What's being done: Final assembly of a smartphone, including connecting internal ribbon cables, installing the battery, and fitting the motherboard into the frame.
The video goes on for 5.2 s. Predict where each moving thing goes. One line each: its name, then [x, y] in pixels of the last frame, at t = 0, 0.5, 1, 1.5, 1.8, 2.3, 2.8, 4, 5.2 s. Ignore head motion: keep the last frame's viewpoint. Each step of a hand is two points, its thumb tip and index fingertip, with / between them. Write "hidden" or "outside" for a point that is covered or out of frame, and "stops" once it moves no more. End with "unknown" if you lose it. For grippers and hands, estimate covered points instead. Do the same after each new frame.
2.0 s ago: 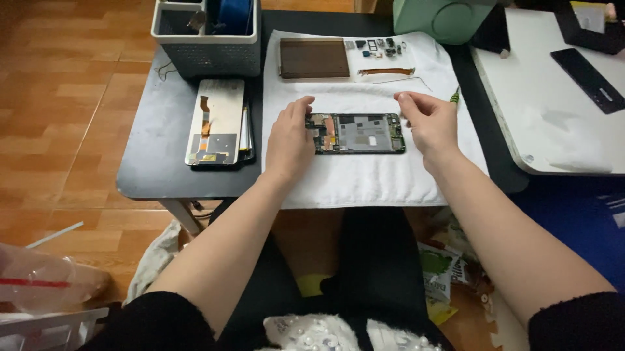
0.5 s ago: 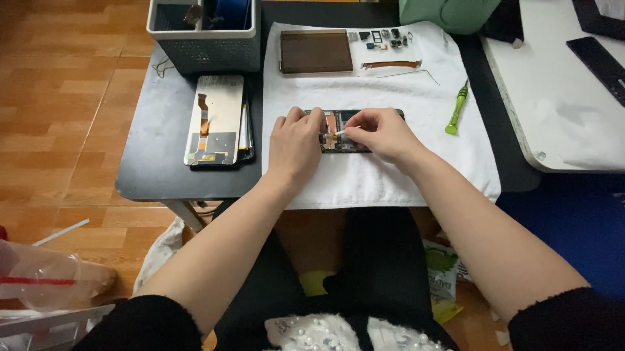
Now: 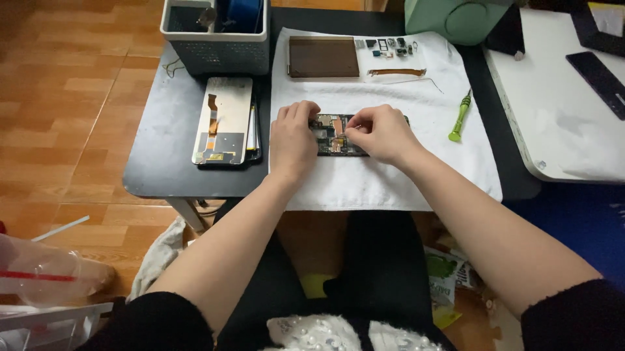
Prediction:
left hand: [302, 131]/[315, 115] [312, 124]/[320, 120] stops
right hand: [348, 136]/[349, 132] [333, 127]/[339, 130] [317, 124]/[337, 136] [334, 125]/[346, 134] [329, 130]/[339, 142] [328, 128]/[344, 142] [328, 129]/[345, 140] [321, 124]/[339, 129] [328, 128]/[322, 121]

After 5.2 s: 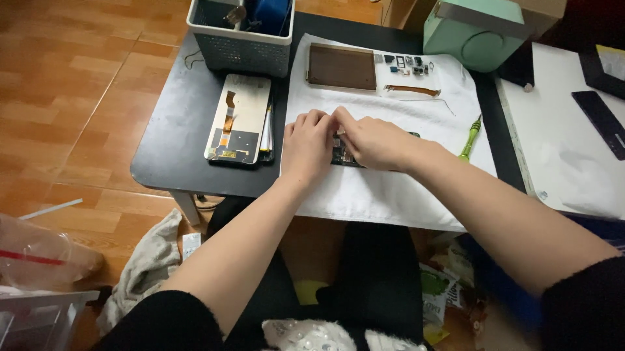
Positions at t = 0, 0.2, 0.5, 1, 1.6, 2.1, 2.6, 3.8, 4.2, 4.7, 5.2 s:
left hand: [328, 134]/[334, 133] [329, 134]/[333, 133] [327, 134]/[332, 136] [328, 144]/[340, 152] [326, 144]/[337, 151] [326, 144]/[337, 151] [326, 143]/[338, 152] [341, 151]/[340, 148] [343, 153]/[346, 136] [333, 93]/[336, 83] [312, 74]/[319, 68]
right hand: [346, 137]/[341, 130] [347, 142]/[342, 131] [348, 141]/[342, 130] [345, 141]/[343, 129] [342, 142]/[339, 130] [343, 143]/[340, 131] [344, 141]/[340, 132] [409, 137]/[413, 129] [433, 144]/[437, 135] stops

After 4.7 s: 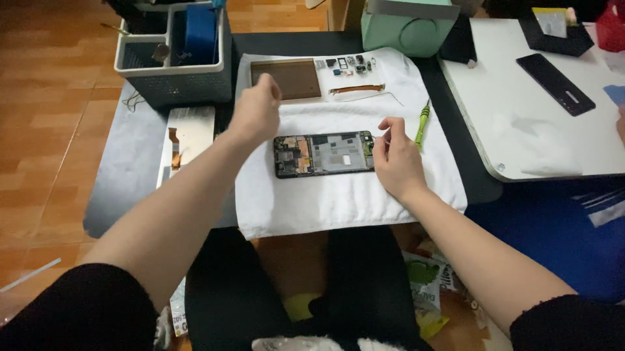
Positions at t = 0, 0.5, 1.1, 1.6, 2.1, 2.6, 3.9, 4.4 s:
smartphone motherboard with copper shielding: [294, 155] [294, 155] [294, 155] [294, 154] [296, 129] [248, 105] [273, 124] [277, 132]
left hand: [276, 107]/[277, 97] [252, 92]/[258, 86] [286, 149]/[289, 132] [285, 149]/[292, 136] [281, 136]/[285, 127] [232, 121]/[233, 120] [259, 130]/[260, 118] [267, 129]/[269, 117]
right hand: [381, 141]/[382, 130] [380, 141]/[380, 133] [380, 140]/[373, 139] [381, 141]/[374, 140] [381, 141]/[373, 140] [380, 141]/[373, 139] [382, 141]/[374, 140] [381, 144]/[372, 145]

